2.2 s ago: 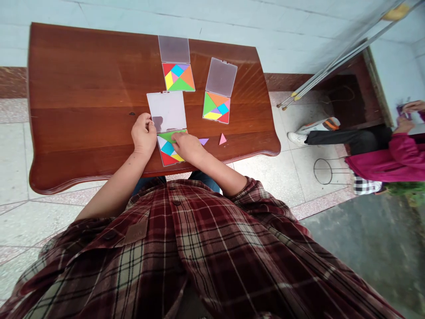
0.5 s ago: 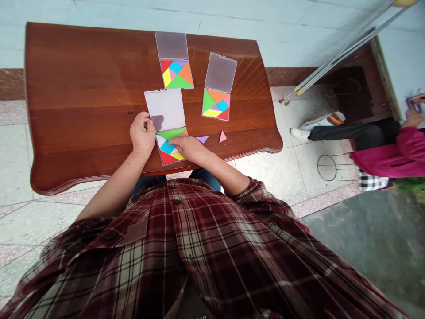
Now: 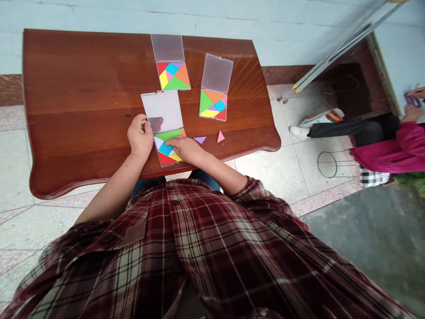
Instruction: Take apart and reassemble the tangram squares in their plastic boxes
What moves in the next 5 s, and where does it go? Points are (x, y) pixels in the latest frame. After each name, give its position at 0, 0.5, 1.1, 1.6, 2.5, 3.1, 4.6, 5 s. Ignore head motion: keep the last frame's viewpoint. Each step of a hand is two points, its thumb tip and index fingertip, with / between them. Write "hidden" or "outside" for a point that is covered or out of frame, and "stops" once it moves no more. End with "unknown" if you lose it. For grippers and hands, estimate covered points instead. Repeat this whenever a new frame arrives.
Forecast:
small pink tangram triangle: (220, 136) hidden hidden hidden (220, 137) (217, 135) (205, 130) (205, 130)
right hand: (173, 148)/(165, 146) (215, 134)/(212, 131) (201, 143)/(198, 138) (214, 134)/(212, 131) (217, 141)/(220, 137) (217, 134)/(219, 135) (200, 144)/(200, 144) (195, 139)/(193, 137)

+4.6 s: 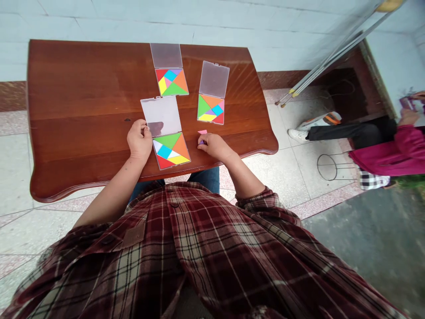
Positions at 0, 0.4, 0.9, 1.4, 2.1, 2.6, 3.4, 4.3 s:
small purple tangram triangle: (201, 143) (192, 142) (178, 150) (175, 153) stops
small pink tangram triangle: (203, 132) (203, 132) (203, 132) (203, 132) (203, 132) (204, 133) (205, 134) (157, 145)
right hand: (199, 147)/(199, 147) (194, 143)/(192, 141) (181, 148)/(181, 148) (180, 152)/(184, 154) (183, 152)/(180, 155) (199, 140)/(195, 141) (205, 136)/(208, 134) (160, 143)/(164, 144)

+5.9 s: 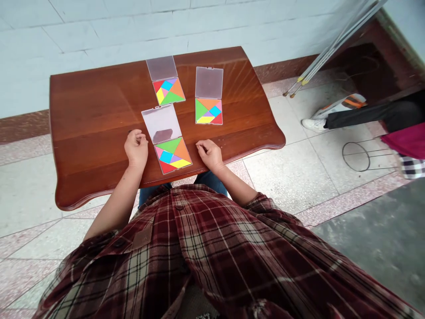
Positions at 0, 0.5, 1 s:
left hand: (143, 138)/(142, 132) (159, 160)/(158, 152) (156, 159)/(159, 153)

